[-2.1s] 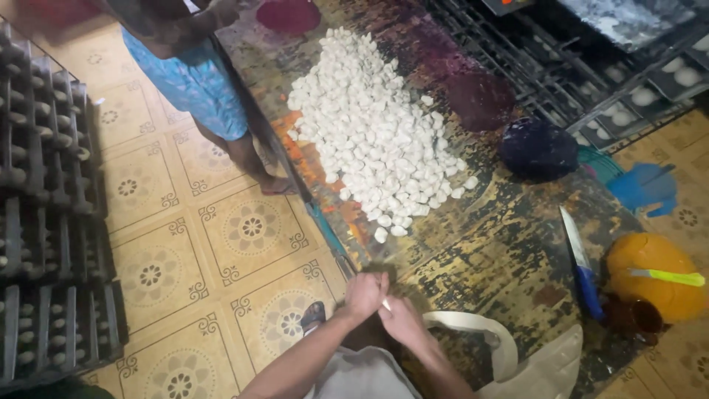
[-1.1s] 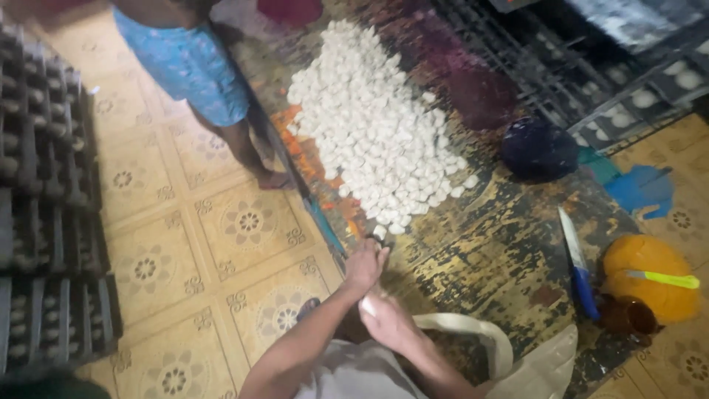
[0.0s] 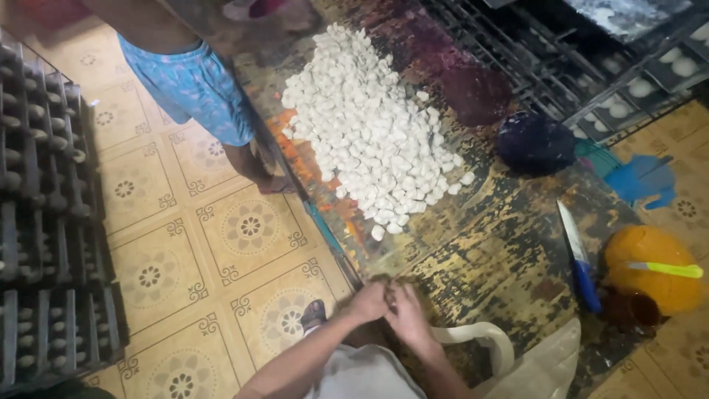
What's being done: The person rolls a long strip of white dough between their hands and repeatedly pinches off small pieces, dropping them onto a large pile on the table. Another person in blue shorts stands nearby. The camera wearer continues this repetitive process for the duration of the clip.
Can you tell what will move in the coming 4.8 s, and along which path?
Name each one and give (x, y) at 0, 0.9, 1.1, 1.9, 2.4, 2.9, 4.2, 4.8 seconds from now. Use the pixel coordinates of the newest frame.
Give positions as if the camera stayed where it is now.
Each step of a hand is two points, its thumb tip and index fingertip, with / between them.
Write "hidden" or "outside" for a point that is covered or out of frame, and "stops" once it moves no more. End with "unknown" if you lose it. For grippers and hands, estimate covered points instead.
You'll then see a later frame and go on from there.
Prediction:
long white dough strip: (476, 330) (469, 335) (471, 335) (470, 335) (470, 337) (470, 347) (463, 336) (459, 339)
left hand: (389, 299)/(394, 297) (388, 282)/(385, 305) (386, 274)/(384, 296) (389, 267)/(385, 293) (398, 291)/(394, 305) (404, 265)/(397, 236) (379, 261)/(387, 270) (394, 268)/(399, 281)
right hand: (385, 307)/(388, 286) (378, 312)/(386, 292) (381, 298)/(384, 309) (388, 303)/(386, 314) (394, 318)/(399, 297) (401, 284)/(407, 275) (389, 308)/(387, 320) (389, 300)/(389, 311)

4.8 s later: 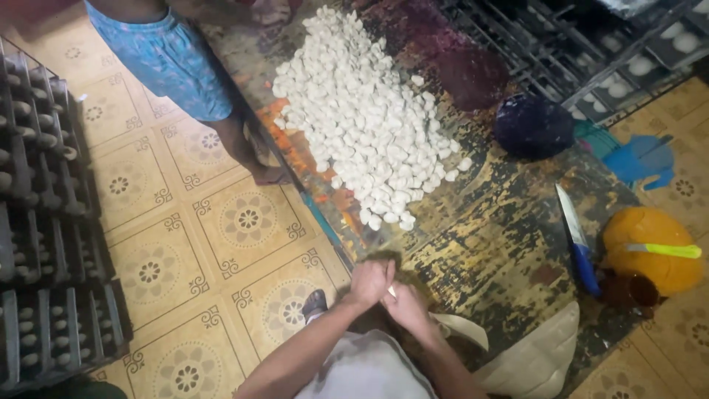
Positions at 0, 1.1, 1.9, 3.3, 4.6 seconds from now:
long white dough strip: (456, 325) (460, 322) (452, 316) (417, 268) (400, 295)
left hand: (390, 256)/(395, 269) (417, 284)/(413, 261) (405, 289)/(413, 273) (410, 242)/(405, 217) (401, 274)/(397, 292)
right hand: (386, 289)/(387, 299) (401, 287)/(404, 266) (405, 290)/(404, 273) (411, 268)/(418, 258) (394, 291)/(393, 299)

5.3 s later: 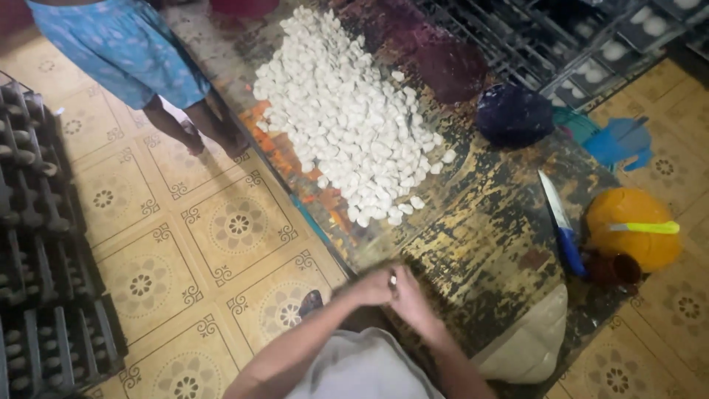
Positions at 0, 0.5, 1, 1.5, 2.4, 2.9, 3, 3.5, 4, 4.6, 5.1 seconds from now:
long white dough strip: (393, 280) (392, 297) (403, 260) (390, 291) (391, 291) (391, 284) (396, 294) (349, 314) (372, 286) (395, 259) hidden
left hand: (402, 298)/(403, 288) (396, 275)/(385, 294) (395, 235)/(386, 202) (390, 264)/(386, 287) (393, 261)/(386, 284) (398, 296)/(405, 293) (396, 276)/(393, 292) (378, 232)/(378, 239) (393, 266)/(390, 285) (399, 229)/(401, 232) unknown
right hand: (387, 292)/(391, 270) (381, 294)/(383, 300) (395, 264)/(403, 251) (383, 282)/(386, 292) (386, 284)/(387, 290) (389, 297)/(389, 288) (381, 309)/(386, 288) (345, 314)/(341, 312) (377, 296)/(385, 283) (394, 274)/(396, 255) (386, 299)/(382, 290)

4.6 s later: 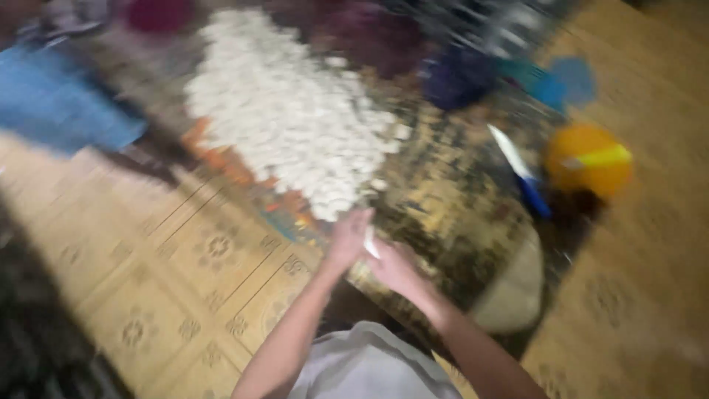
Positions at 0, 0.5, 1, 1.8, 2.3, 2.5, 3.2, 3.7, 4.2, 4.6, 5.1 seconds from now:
long white dough strip: hidden hidden hidden hidden hidden hidden (523, 282) (542, 283) (506, 280) (405, 274) (418, 284)
right hand: (373, 259)/(372, 240) (369, 285)/(365, 277) (400, 294)/(401, 281) (277, 269)/(275, 266) (317, 262)/(313, 273) (303, 289)/(308, 282) (477, 317)/(481, 308) (560, 292)/(567, 279) (542, 288)/(554, 269) (454, 320)/(476, 301) (466, 298)/(465, 282)

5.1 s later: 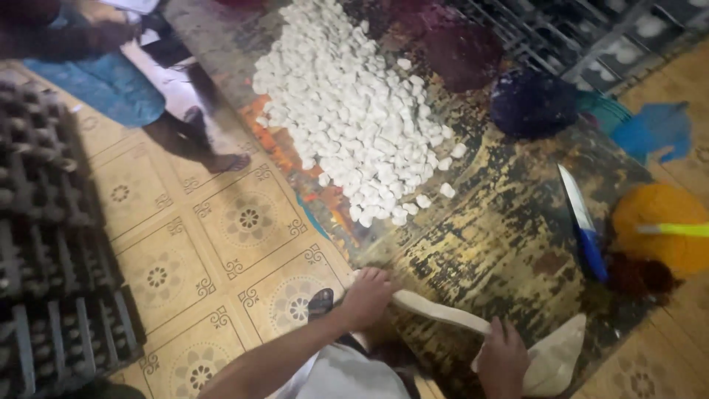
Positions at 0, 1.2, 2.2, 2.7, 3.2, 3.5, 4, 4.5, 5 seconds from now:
long white dough strip: (438, 311) (455, 321) (464, 331) (460, 333) (458, 330) (468, 326) (462, 337) stops
left hand: (387, 297)/(404, 287) (368, 282)/(369, 291) (387, 291)/(388, 298) (371, 261)/(377, 282) (383, 289)/(378, 296) (384, 264)/(379, 278) (390, 274)/(380, 290) (390, 233)/(390, 228) (390, 271)/(384, 292)
right hand: (485, 339)/(487, 323) (368, 305)/(375, 280) (379, 295)/(379, 279) (374, 302)/(372, 305) (372, 301)/(380, 289) (372, 302)/(377, 305) (375, 301)/(383, 282) (391, 285)/(395, 282) (385, 286)/(388, 300)

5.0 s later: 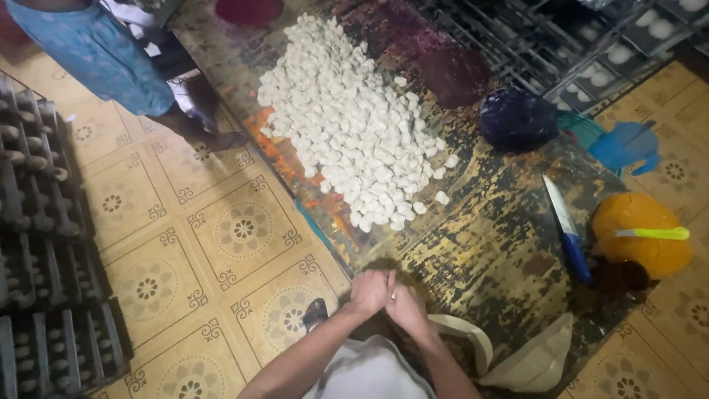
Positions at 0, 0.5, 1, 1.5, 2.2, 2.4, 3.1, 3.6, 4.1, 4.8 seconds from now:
long white dough strip: (460, 326) (467, 340) (463, 331) (452, 329) (454, 327) (459, 333) (452, 332) (403, 295) (425, 264) (420, 268)
left hand: (392, 269)/(387, 290) (400, 272)/(395, 263) (402, 239)/(392, 245) (397, 271)/(388, 288) (401, 276)/(391, 294) (393, 251)/(396, 271) (393, 266)/(398, 284) (400, 285)/(398, 293) (421, 247)/(413, 222) (415, 247)/(411, 226)
right hand: (388, 283)/(390, 297) (386, 291)/(392, 271) (384, 296)/(387, 294) (386, 293)/(390, 293) (394, 288)/(398, 289) (400, 296)/(400, 300) (400, 296)/(402, 302) (398, 293)/(400, 280) (411, 272)/(416, 256) (409, 273)/(414, 262)

